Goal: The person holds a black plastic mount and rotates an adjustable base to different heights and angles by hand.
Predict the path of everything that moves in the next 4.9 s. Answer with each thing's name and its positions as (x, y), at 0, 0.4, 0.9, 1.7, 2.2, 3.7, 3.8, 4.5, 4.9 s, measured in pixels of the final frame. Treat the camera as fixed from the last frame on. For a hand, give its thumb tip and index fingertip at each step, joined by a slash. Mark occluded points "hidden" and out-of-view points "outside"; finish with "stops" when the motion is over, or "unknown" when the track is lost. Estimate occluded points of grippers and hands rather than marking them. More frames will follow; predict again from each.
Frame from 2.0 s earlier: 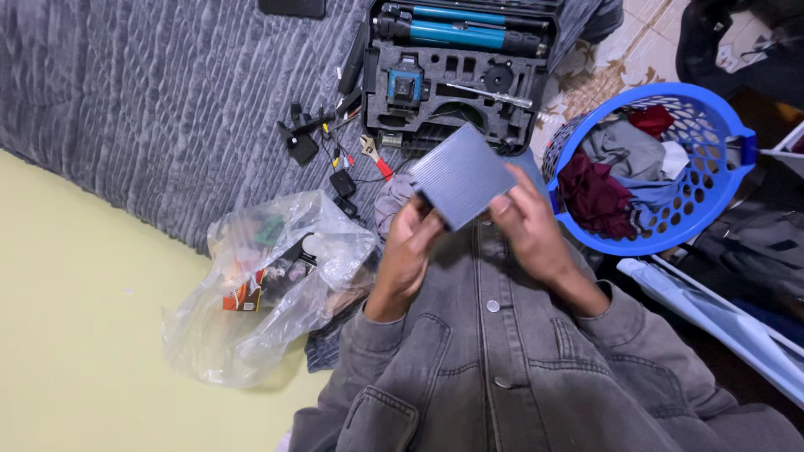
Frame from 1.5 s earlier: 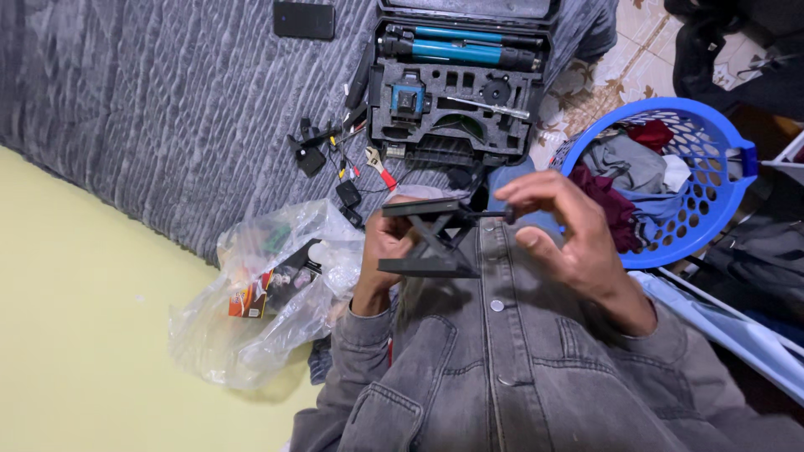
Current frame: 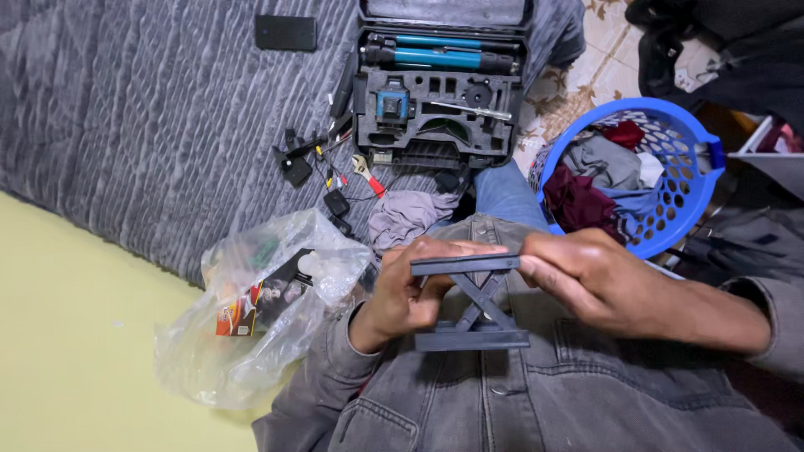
black scissor-lift platform mount: (469, 301) (478, 286) (441, 254) (455, 291) (479, 287) (471, 262) (484, 263) (531, 222) (520, 225)
left hand: (448, 274)/(468, 255) (458, 256)/(467, 240) (443, 265)/(451, 246) (451, 266)/(448, 247) (462, 256)/(476, 237) (468, 237)/(464, 223) (478, 242)/(470, 227) (514, 222)/(497, 198) (498, 252)/(467, 157)
right hand: (526, 270)/(545, 279) (526, 238)/(533, 265) (528, 262)/(525, 237) (532, 294)/(559, 285) (538, 256)/(554, 278) (547, 263)/(575, 260) (553, 256)/(583, 261) (547, 188)/(529, 193) (518, 218)/(511, 203)

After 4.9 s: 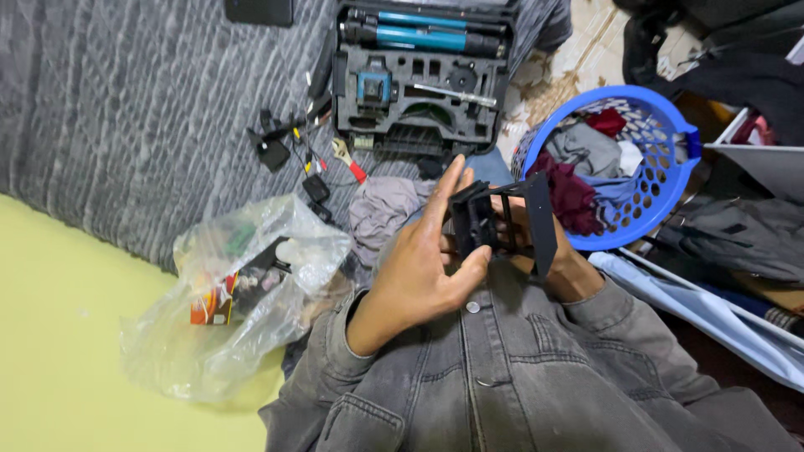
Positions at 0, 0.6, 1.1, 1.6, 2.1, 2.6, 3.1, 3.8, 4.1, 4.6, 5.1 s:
black scissor-lift platform mount: (502, 225) (490, 218) (483, 213) (467, 206) (466, 204) (448, 213) (416, 233) (442, 237) (441, 229) (460, 295) (472, 297)
left hand: (480, 257)/(449, 157) (474, 230)/(421, 144) (474, 226)/(412, 143) (428, 181)/(432, 173) (427, 178)/(431, 171) (419, 190)/(421, 165) (420, 207)/(427, 193) (441, 215)/(443, 200) (426, 230)/(437, 213) (453, 280)/(462, 249) (453, 275)/(463, 258)
right hand: (500, 215)/(493, 199) (482, 217)/(457, 224) (470, 244)/(450, 230) (465, 220)/(451, 234) (461, 216)/(444, 231) (473, 191)/(465, 194) (475, 231)/(483, 221) (502, 226)/(508, 222) (512, 240)/(522, 224) (557, 277)/(555, 267) (533, 286)/(557, 286)

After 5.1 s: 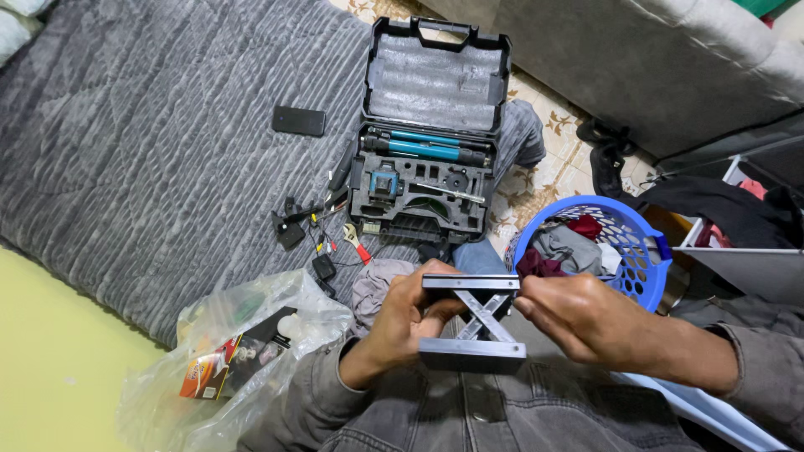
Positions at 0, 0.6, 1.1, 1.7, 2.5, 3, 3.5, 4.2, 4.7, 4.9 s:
black scissor-lift platform mount: (472, 321) (454, 287) (449, 299) (460, 308) (471, 303) (490, 271) (483, 264) (486, 258) (486, 280) (470, 290)
left hand: (456, 304)/(464, 286) (452, 276)/(452, 253) (465, 293)/(464, 267) (455, 290)/(451, 271) (442, 281)/(455, 260) (443, 263)/(453, 238) (440, 259)/(445, 237) (474, 299)/(431, 221) (485, 322)/(435, 238) (477, 327)/(426, 251)
right hand: (521, 311)/(541, 313) (516, 286)/(523, 270) (517, 308)/(536, 297) (508, 288)/(527, 314) (495, 270)/(498, 259) (489, 276)/(481, 265) (487, 281)/(480, 262) (483, 277)/(474, 274) (475, 301)/(458, 291) (471, 319)/(451, 295)

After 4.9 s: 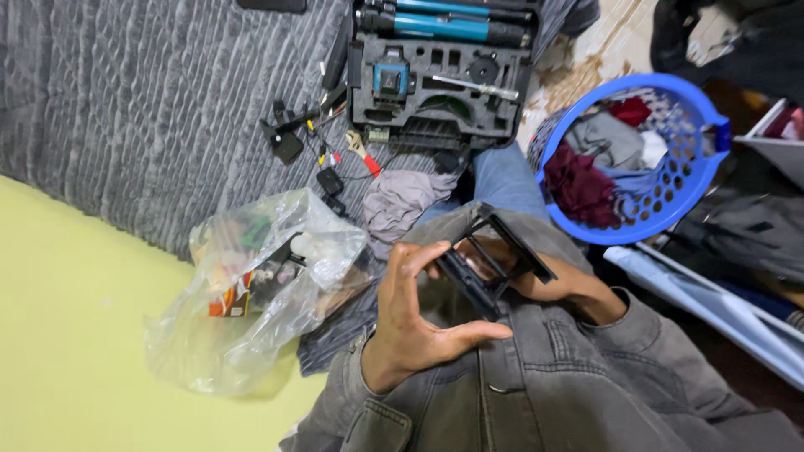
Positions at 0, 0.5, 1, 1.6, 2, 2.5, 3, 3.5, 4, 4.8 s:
black scissor-lift platform mount: (494, 260) (462, 253) (457, 241) (438, 258) (474, 298) (468, 305) (482, 352) (498, 358) (466, 229) (461, 258)
left hand: (506, 335)/(440, 242) (477, 310)/(411, 225) (473, 299)/(408, 215) (426, 248)/(418, 203) (457, 268)/(460, 252) (451, 303)/(455, 271) (488, 322)/(486, 291) (490, 327)/(485, 306) (397, 215)/(438, 209) (423, 268)/(432, 154)
right hand: (489, 276)/(466, 246) (472, 281)/(447, 254) (476, 282)/(447, 248) (504, 255)/(497, 239) (533, 287)/(530, 264) (575, 315)/(572, 298) (586, 359)/(591, 353) (572, 338)/(580, 342) (537, 284)/(550, 276) (509, 255)/(498, 275)

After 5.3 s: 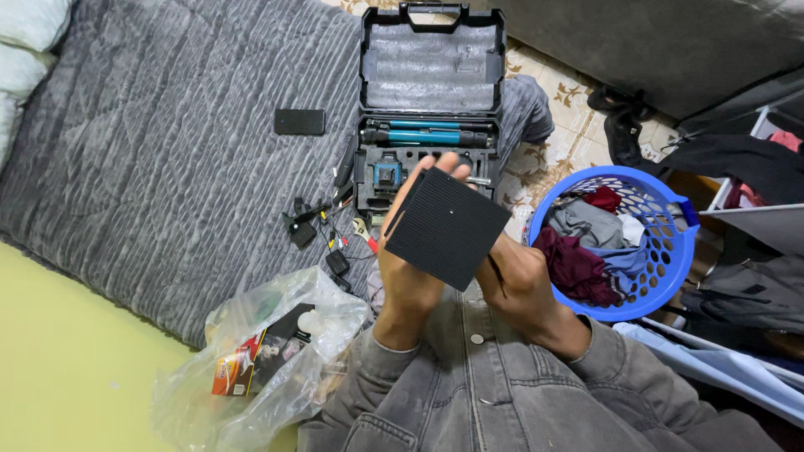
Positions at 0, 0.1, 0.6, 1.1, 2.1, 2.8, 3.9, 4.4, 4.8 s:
black scissor-lift platform mount: (446, 227) (446, 233) (420, 234) (419, 208) (407, 193) (410, 182) (395, 189) (400, 185) (409, 206)
left hand: (451, 225)/(429, 163) (433, 215)/(441, 164) (403, 204)/(419, 156) (385, 191)/(407, 149) (391, 205)/(399, 189) (379, 191)/(398, 177) (353, 192)/(382, 169) (375, 190)/(394, 172) (422, 212)/(390, 172)
right hand: (474, 254)/(475, 242) (474, 257)/(475, 255) (465, 233)/(465, 250) (453, 233)/(452, 231) (447, 227)/(439, 224) (449, 222)/(452, 222) (443, 234)/(451, 229) (445, 241)/(454, 217) (446, 235)/(445, 231)

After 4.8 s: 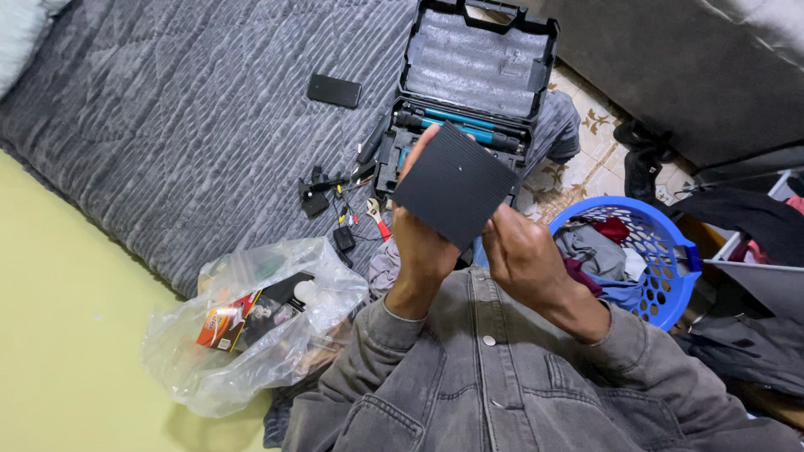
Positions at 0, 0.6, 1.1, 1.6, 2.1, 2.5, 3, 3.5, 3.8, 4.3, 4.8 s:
black scissor-lift platform mount: (454, 186) (433, 182) (418, 157) (449, 214) (459, 221) (435, 178) (470, 190) (453, 148) (445, 152) (469, 171) (458, 192)
left hand: (467, 194)/(443, 147) (432, 168)/(422, 112) (378, 157)/(406, 149) (421, 175)/(445, 136) (452, 171)/(481, 137) (459, 167)/(439, 114) (465, 146)/(497, 130) (416, 154)/(435, 145) (421, 159)/(446, 143) (472, 180)/(464, 134) (477, 195)/(460, 148)
right hand: (484, 222)/(482, 219) (483, 214)/(484, 240) (463, 221)/(468, 218) (487, 238)/(478, 227) (510, 235)/(491, 253) (483, 210)/(485, 198) (510, 205)/(526, 235) (486, 205)/(499, 197) (484, 204)/(502, 215) (495, 207)/(496, 222) (486, 221)/(483, 214)

